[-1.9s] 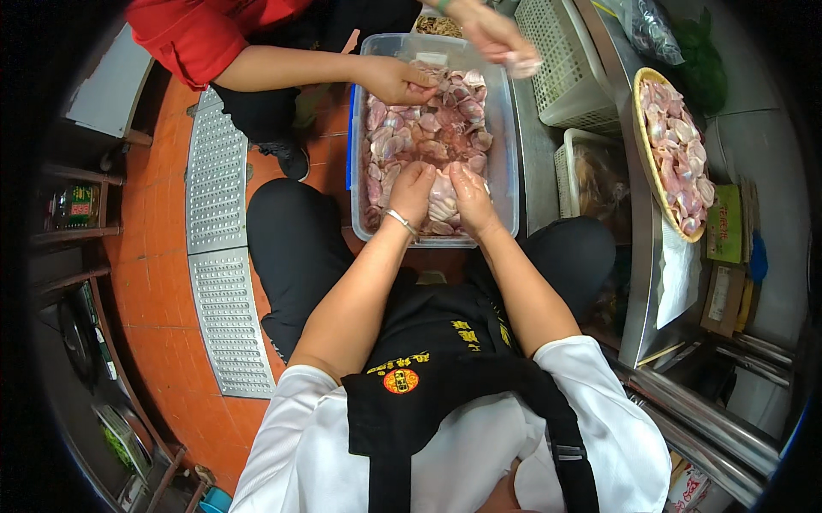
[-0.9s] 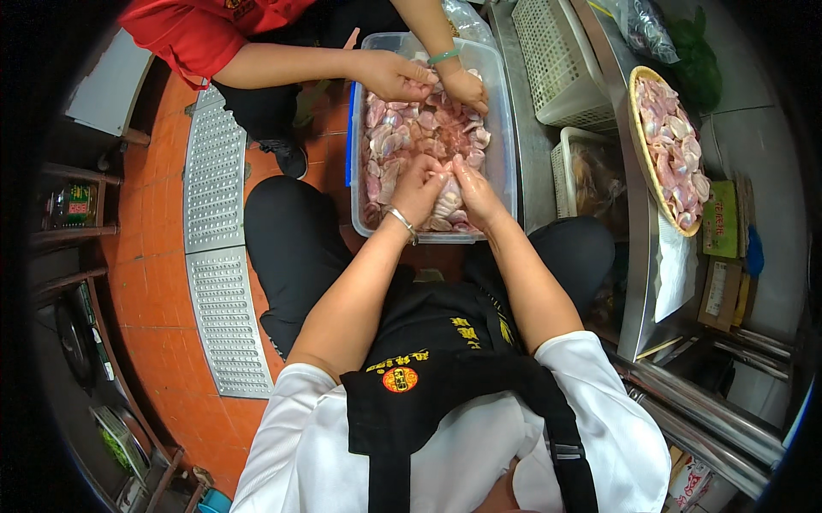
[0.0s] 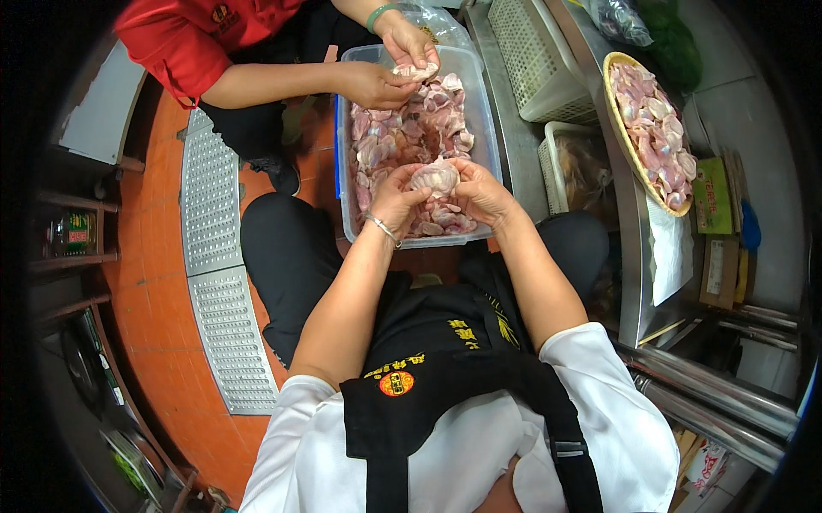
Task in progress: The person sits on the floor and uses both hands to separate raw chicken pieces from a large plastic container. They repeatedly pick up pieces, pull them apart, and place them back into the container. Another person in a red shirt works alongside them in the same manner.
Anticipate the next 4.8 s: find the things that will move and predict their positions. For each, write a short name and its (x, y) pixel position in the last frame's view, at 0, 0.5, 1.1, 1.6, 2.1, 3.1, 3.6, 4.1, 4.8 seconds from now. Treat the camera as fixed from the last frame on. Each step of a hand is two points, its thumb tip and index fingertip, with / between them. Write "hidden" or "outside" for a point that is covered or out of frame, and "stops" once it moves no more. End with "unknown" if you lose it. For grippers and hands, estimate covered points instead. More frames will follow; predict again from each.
raw chicken gizzard piece: (435, 177) (458, 161) hidden hidden hidden hidden hidden hidden hidden
left hand: (430, 186)/(429, 169) (409, 196)/(412, 180) (381, 185)/(372, 152) (390, 185)/(388, 170) (417, 176)/(422, 177) (423, 182)/(426, 178) (427, 189)/(430, 179) (412, 181)/(419, 174) (427, 183)/(429, 177)
right hand: (449, 190)/(436, 166) (465, 165)/(458, 152) (634, 116)/(636, 101) (414, 189)/(416, 183) (442, 186)/(434, 177) (449, 167)/(453, 167) (444, 166)/(447, 165) (458, 184)/(442, 155) (449, 167)/(437, 169)

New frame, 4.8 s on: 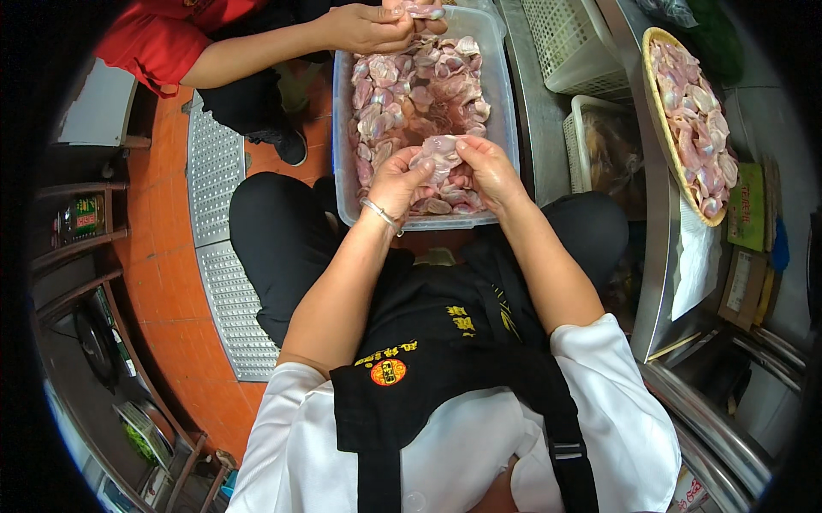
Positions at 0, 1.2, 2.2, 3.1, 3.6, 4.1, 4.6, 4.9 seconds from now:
raw chicken gizzard piece: hidden hidden (430, 156) (421, 155) (429, 170) (430, 172) stops
left hand: (431, 160)/(435, 153) (409, 165)/(411, 151) (417, 154)/(422, 145) (411, 163)/(407, 151) (412, 167)/(420, 167) (415, 168)/(420, 165) stops
right hand: (458, 143)/(444, 144) (449, 143)/(451, 133) (528, 130)/(524, 126) (433, 155)/(429, 150) (435, 160)/(424, 161) (432, 166)/(427, 165) (440, 160)/(430, 165) (437, 168)/(431, 168)

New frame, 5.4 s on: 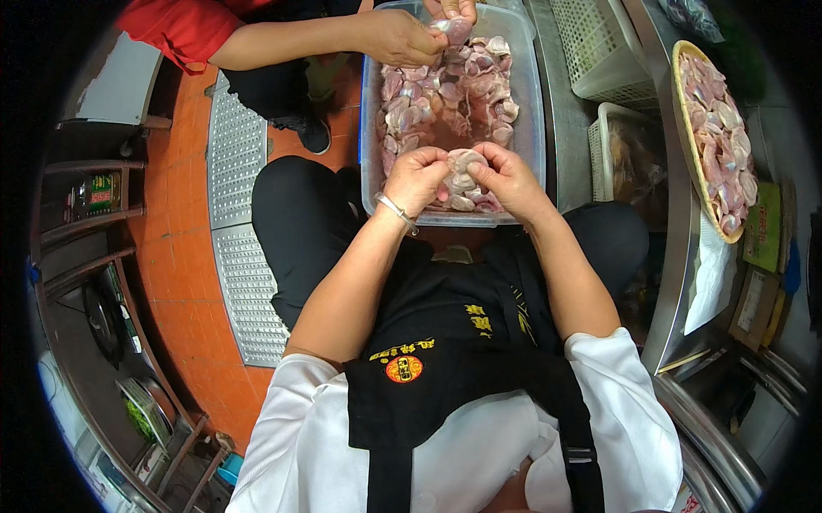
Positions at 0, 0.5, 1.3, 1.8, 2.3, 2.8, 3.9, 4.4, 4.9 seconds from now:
raw chicken gizzard piece: (464, 171) (464, 169) (466, 170) (476, 147) (467, 156) (461, 168) (449, 165) (453, 169) (444, 171)
left hand: (450, 163)/(456, 163) (448, 167)/(455, 166) (459, 172)/(460, 171) (423, 149)/(430, 148) (446, 173)/(435, 128) (458, 153)/(458, 157) (446, 160)/(444, 135) (438, 147)/(449, 139) (439, 147)/(442, 140)
right hand: (469, 165)/(462, 165) (470, 163)/(462, 161) (473, 164)/(465, 165) (475, 138)/(481, 143) (467, 145)/(470, 154) (465, 153)/(457, 158) (459, 171)/(457, 153) (468, 161)/(463, 151) (461, 162)/(459, 148)

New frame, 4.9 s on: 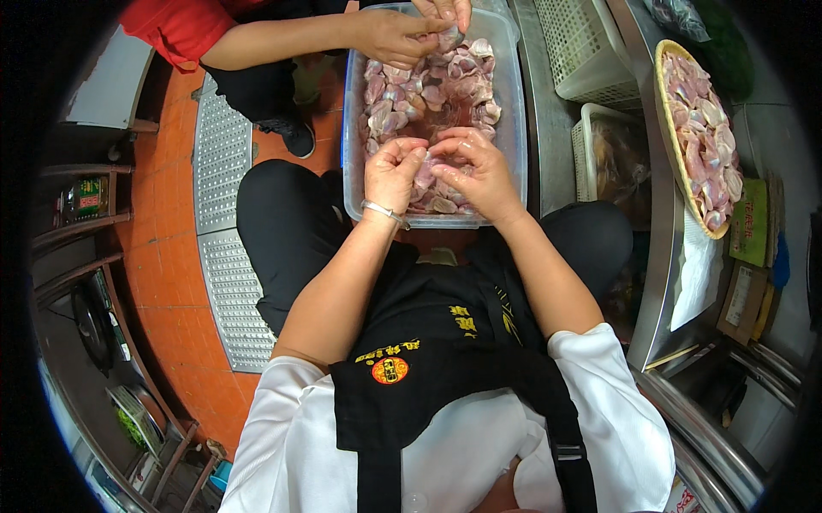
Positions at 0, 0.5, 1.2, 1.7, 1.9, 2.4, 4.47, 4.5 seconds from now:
raw chicken gizzard piece: (426, 173) (436, 168) (441, 165) (436, 169) (432, 169) (436, 166) (425, 154) (425, 154)
left hand: (422, 150)/(425, 143) (438, 172)/(435, 140) (434, 159)/(437, 161) (424, 152)/(440, 152) (422, 152)/(438, 152) (424, 150)/(438, 151) (411, 150)/(420, 152) (409, 149)/(419, 151)
right hand: (443, 164)/(441, 150) (448, 155)/(453, 153) (472, 135)/(475, 140) (470, 148)/(468, 143) (454, 166)/(449, 155) (471, 143)/(472, 141) (445, 159)/(450, 158) (447, 157)/(451, 156)

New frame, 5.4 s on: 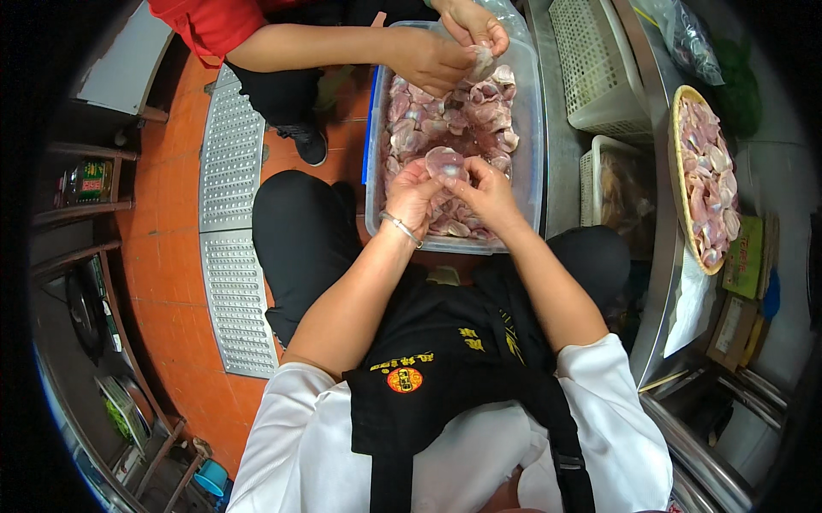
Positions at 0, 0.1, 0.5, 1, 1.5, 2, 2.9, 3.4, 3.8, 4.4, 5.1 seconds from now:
raw chicken gizzard piece: (444, 164) (445, 168) (449, 171) (468, 164) (503, 157) hidden hidden hidden hidden hidden hidden
raw chicken gizzard piece: hidden hidden hidden hidden hidden hidden (462, 187) (449, 177) (453, 172) (454, 180) (461, 185)
left hand: (443, 170)/(446, 158) (443, 168)/(447, 161) (436, 170)/(437, 179) (430, 180)/(438, 173) (436, 194)/(439, 177) (414, 171)/(410, 147) (444, 178)/(448, 168) (441, 177)/(459, 169) (439, 174)/(448, 173) (453, 187)/(453, 180) (454, 196)/(457, 188)
right hand: (451, 175)/(453, 173) (451, 176)/(454, 178) (464, 157)/(460, 168) (479, 166)/(481, 161) (525, 161)/(527, 161) (751, 207)/(763, 201) (473, 198)/(466, 183) (471, 177)/(468, 161) (469, 180)/(472, 164) (470, 175)/(474, 174) (467, 178)/(469, 169)

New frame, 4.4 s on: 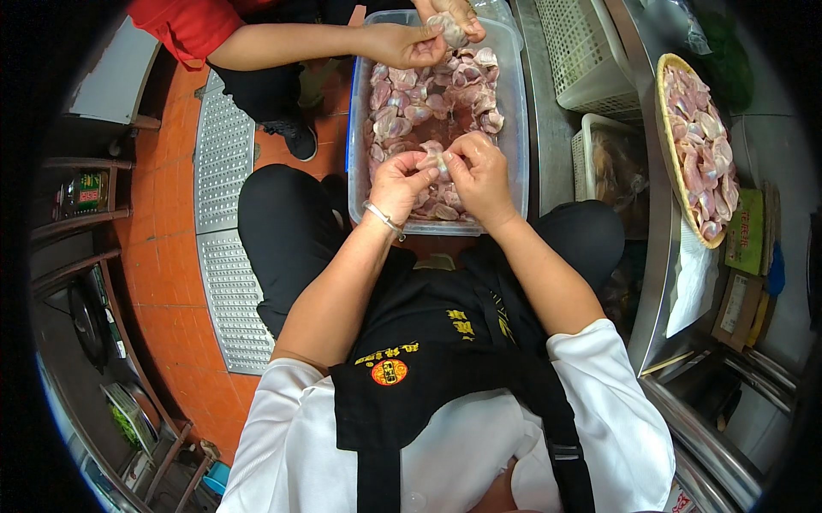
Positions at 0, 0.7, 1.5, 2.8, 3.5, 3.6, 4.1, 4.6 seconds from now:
raw chicken gizzard piece: (435, 162) (443, 166) (443, 167) (440, 169) (447, 174) (445, 174) (443, 180) (430, 169)
left hand: (435, 169)/(435, 162) (437, 178)/(439, 169) (438, 169)/(442, 168) (441, 174)/(449, 167) (446, 182)/(451, 176) (445, 181)/(450, 177) (444, 180)/(449, 178) (416, 160)/(428, 161)
right hand: (451, 155)/(455, 154) (447, 158)/(449, 149) (453, 160)/(451, 152) (476, 145)/(473, 141) (471, 156)/(473, 153) (475, 151)/(475, 150) (456, 163)/(455, 162) (470, 162)/(465, 149)

